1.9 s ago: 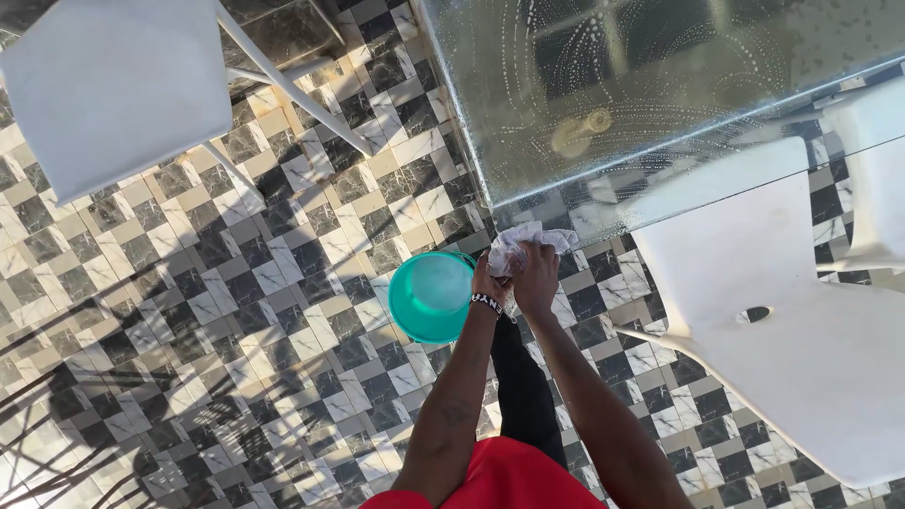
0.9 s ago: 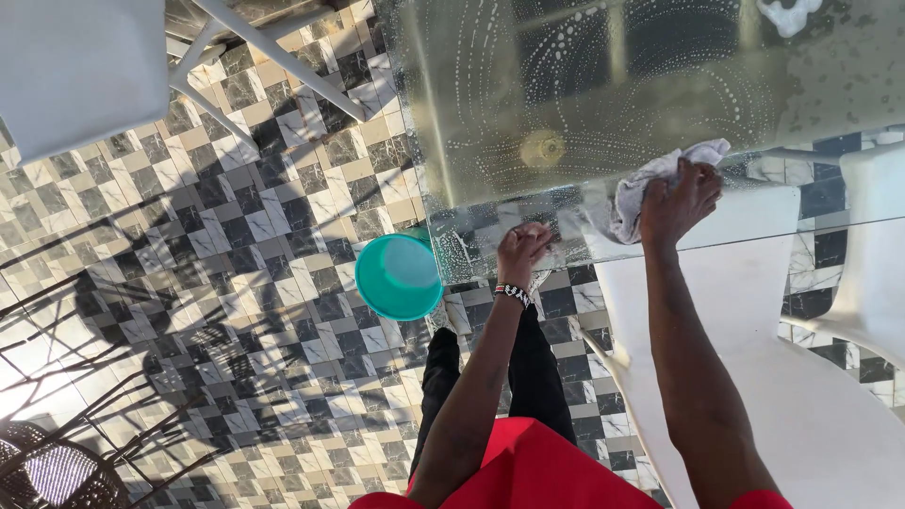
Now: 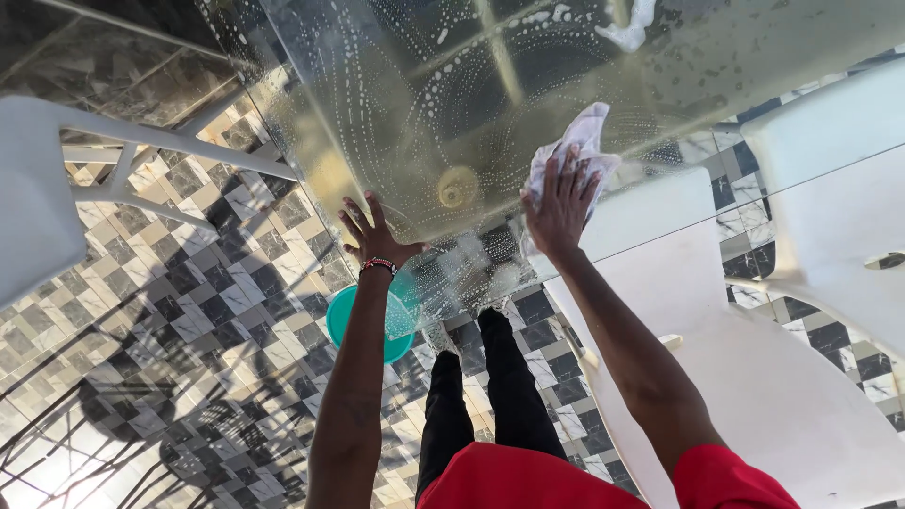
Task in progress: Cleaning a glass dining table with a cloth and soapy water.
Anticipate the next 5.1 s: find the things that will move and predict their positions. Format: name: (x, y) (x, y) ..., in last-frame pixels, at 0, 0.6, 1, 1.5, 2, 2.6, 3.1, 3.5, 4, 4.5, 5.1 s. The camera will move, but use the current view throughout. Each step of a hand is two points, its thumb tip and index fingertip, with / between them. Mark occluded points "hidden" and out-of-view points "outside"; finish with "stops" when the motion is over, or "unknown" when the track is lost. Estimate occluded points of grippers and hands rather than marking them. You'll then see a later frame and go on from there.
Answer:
white cleaning cloth: (573, 163) (620, 74) (600, 123) (517, 122) (439, 99) (421, 107) (321, 58) outside (612, 73) outside (736, 32)
left hand: (431, 252)/(366, 193) (432, 249)/(368, 190) (435, 241)/(367, 190) (434, 242)/(367, 188) (436, 236)/(366, 186) (431, 234)/(362, 186) (428, 218)/(371, 183) (441, 216)/(381, 173) (468, 169)/(424, 121) (472, 165)/(426, 121) (474, 160)/(432, 111)
right hand: (537, 193)/(569, 158) (570, 72)/(622, 43) (562, 146)/(584, 102) (479, 138)/(513, 98) (425, 135)/(419, 95) (406, 139)/(402, 111) (315, 95)/(304, 59) outside (569, 112)/(599, 66) outside (684, 41)/(736, 18)

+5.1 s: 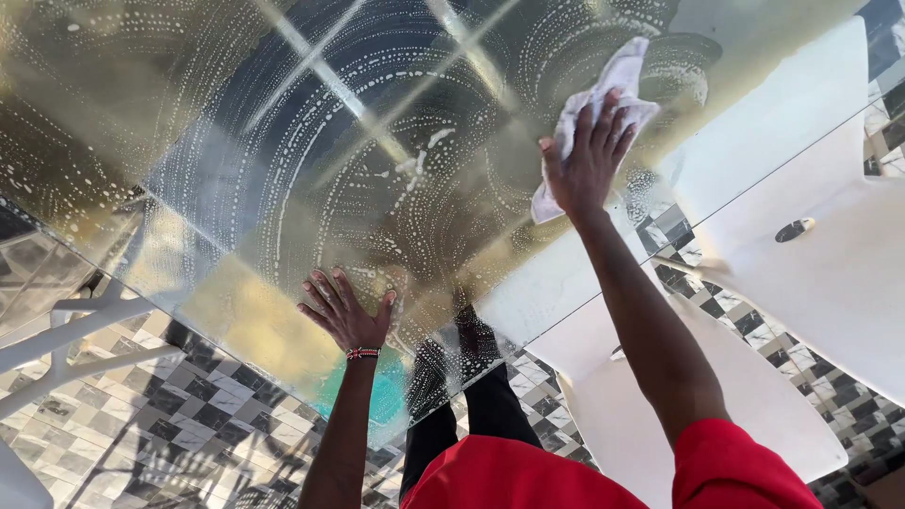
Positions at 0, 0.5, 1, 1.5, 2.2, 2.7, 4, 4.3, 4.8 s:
white cleaning cloth: (597, 124) (626, 172) (688, 189) (665, 214) (414, 407) (554, 290) (454, 349) (358, 416) (381, 415)
left hand: (394, 293)/(336, 270) (400, 286)/(346, 271) (446, 299)/(411, 268) (450, 298)/(416, 268) (430, 319)/(403, 283) (371, 401)/(329, 388) (417, 441)/(385, 422) (394, 488)/(357, 462) (408, 473)/(385, 450)
right hand: (552, 143)/(595, 106) (584, 168)/(630, 151) (659, 173)/(704, 154) (712, 198)/(688, 187) (423, 393)/(419, 386) (515, 300)/(557, 281) (436, 365)/(459, 339) (357, 442)/(352, 418) (401, 437)/(382, 413)

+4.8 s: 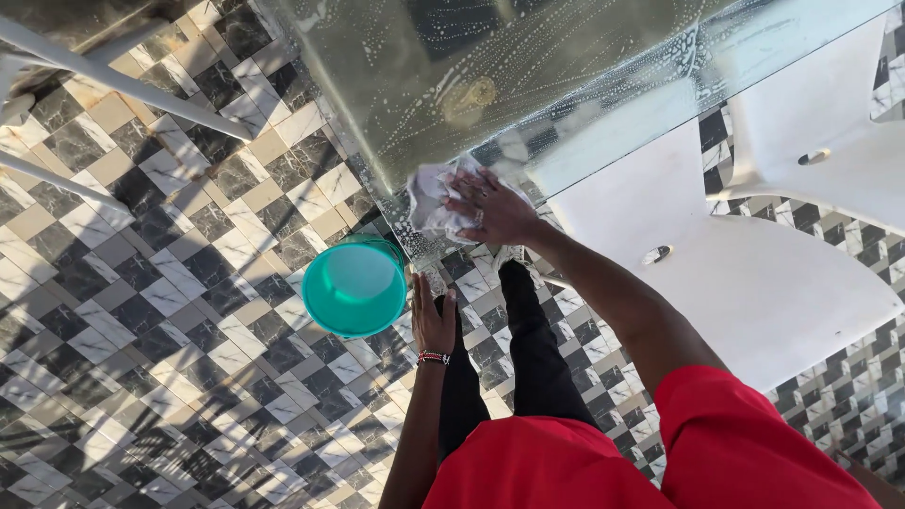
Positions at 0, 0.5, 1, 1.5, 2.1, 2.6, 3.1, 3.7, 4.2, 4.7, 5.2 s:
white cleaning cloth: (445, 198) (595, 121) (742, 27) (629, 81) (746, 4) (503, 159) (433, 112) (355, 63) outside outside outside
left hand: (451, 292)/(421, 272) (517, 260)/(490, 238) (534, 175)/(482, 124) (545, 179)/(481, 126) (533, 180)/(482, 119) (496, 246)/(470, 195) (462, 288)/(448, 240) (451, 176)/(407, 147) (386, 34)/(321, 23) (377, 28)/(309, 19) (377, 30)/(313, 22)
right hand: (461, 231)/(447, 195) (562, 153)/(595, 125) (711, 60)/(746, 25) (607, 113)/(617, 73) (696, 35)/(736, 10) (493, 206)/(487, 172) (416, 153)/(414, 112) (347, 114)/(322, 78) outside outside outside

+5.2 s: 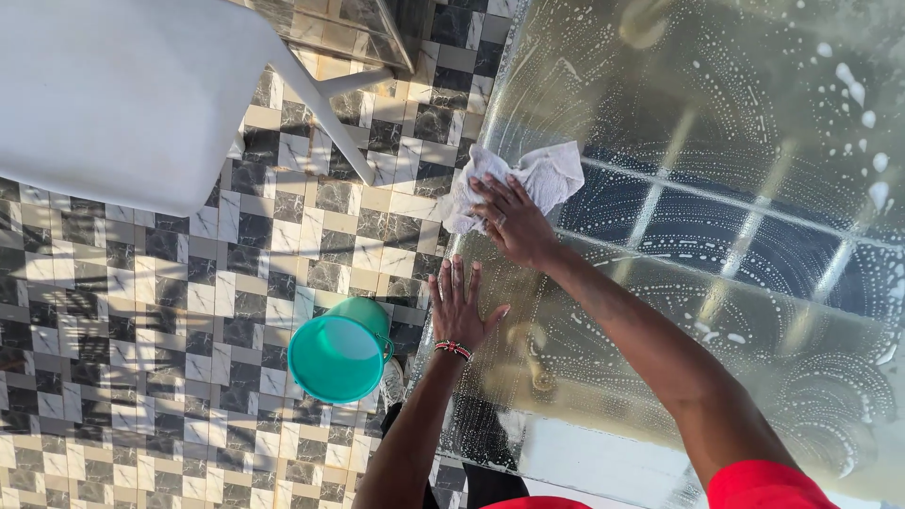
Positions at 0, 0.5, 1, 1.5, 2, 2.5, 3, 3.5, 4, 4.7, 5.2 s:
white cleaning cloth: (509, 184) (525, 185) (636, 199) (531, 142) (787, 289) (591, 317) (571, 476) (428, 457) outside outside outside
teal plastic bucket: (338, 355) (338, 355) (338, 355) (338, 355) (338, 355) (338, 355) (338, 355) (338, 355) (338, 355) (355, 365) outside
left hand: (508, 308)/(474, 263) (511, 305)/(477, 260) (511, 305)/(478, 260) (509, 308)/(473, 264) (506, 308)/(472, 266) (507, 309)/(477, 267) (458, 348)/(458, 308) (364, 464)/(354, 433) (317, 419)/(320, 429) (344, 398)/(345, 402) outside
right hand: (486, 220)/(475, 205) (505, 219)/(505, 208) (603, 218)/(642, 192) (525, 160)/(543, 121) (789, 295)/(806, 278) (566, 326)/(586, 308) (545, 465)/(571, 464) (408, 480)/(418, 467) outside outside outside

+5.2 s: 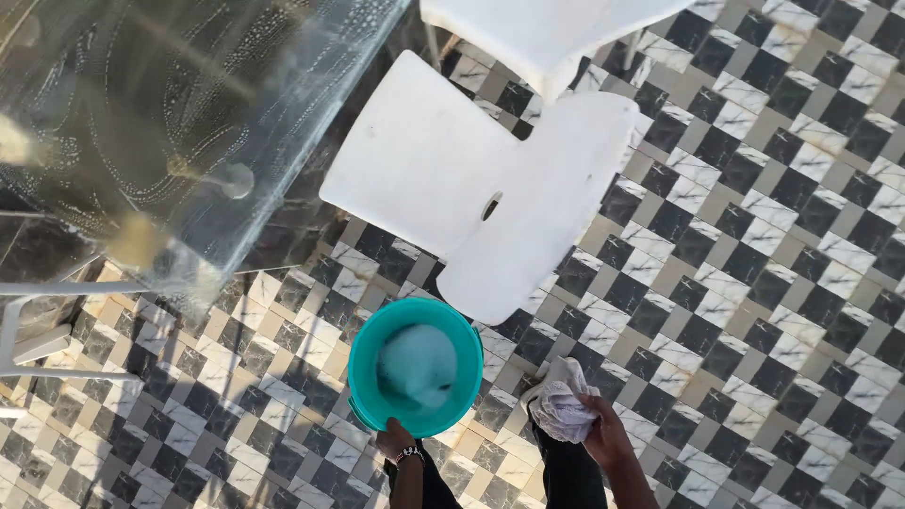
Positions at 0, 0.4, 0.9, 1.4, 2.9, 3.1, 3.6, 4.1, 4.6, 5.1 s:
white cleaning cloth: (563, 402) (737, 396) (887, 197) outside outside outside outside outside outside outside
teal plastic bucket: (416, 368) (600, 358) (758, 195) outside outside outside outside stops
left hand: (392, 419)/(396, 426) (562, 385)/(555, 391) (707, 209)/(685, 202) outside outside outside outside outside outside outside
right hand: (591, 397)/(574, 394) (775, 399)/(757, 387) outside/(900, 181) outside outside outside outside outside outside outside

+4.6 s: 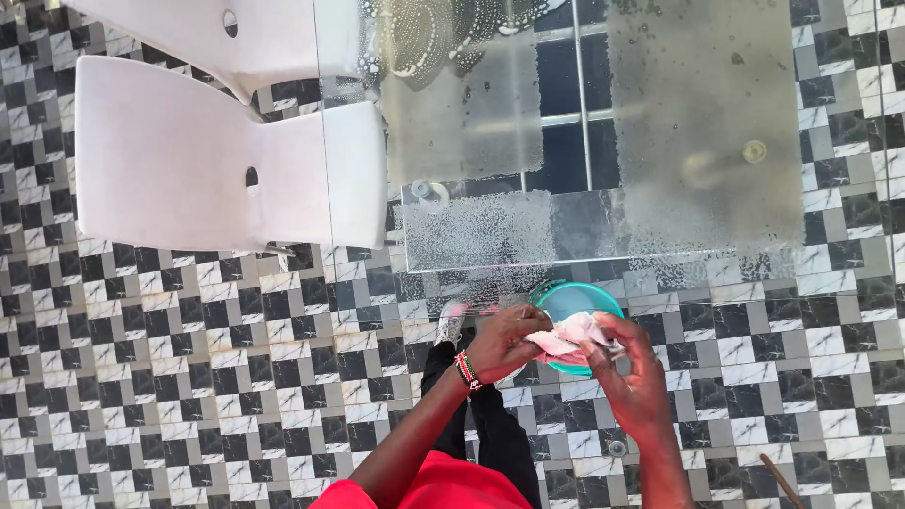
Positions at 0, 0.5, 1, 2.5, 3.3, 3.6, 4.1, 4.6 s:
white cleaning cloth: (573, 336) (472, 251) (396, 135) (423, 137) (405, 184) (369, 91) (370, 214) (421, 90)
left hand: (541, 351)/(550, 331) (392, 270)/(407, 249) (405, 167)/(414, 122) (413, 112)/(377, 95) (370, 204)/(367, 189) (336, 222)/(326, 219) (330, 248)/(339, 249) (340, 275)/(357, 285)
right hand: (585, 350)/(592, 328) (549, 241)/(556, 232) (442, 148)/(453, 143) (421, 118)/(431, 82) (388, 188)/(386, 147) (344, 87)/(344, 45) (341, 254)/(323, 226) (386, 87)/(404, 54)

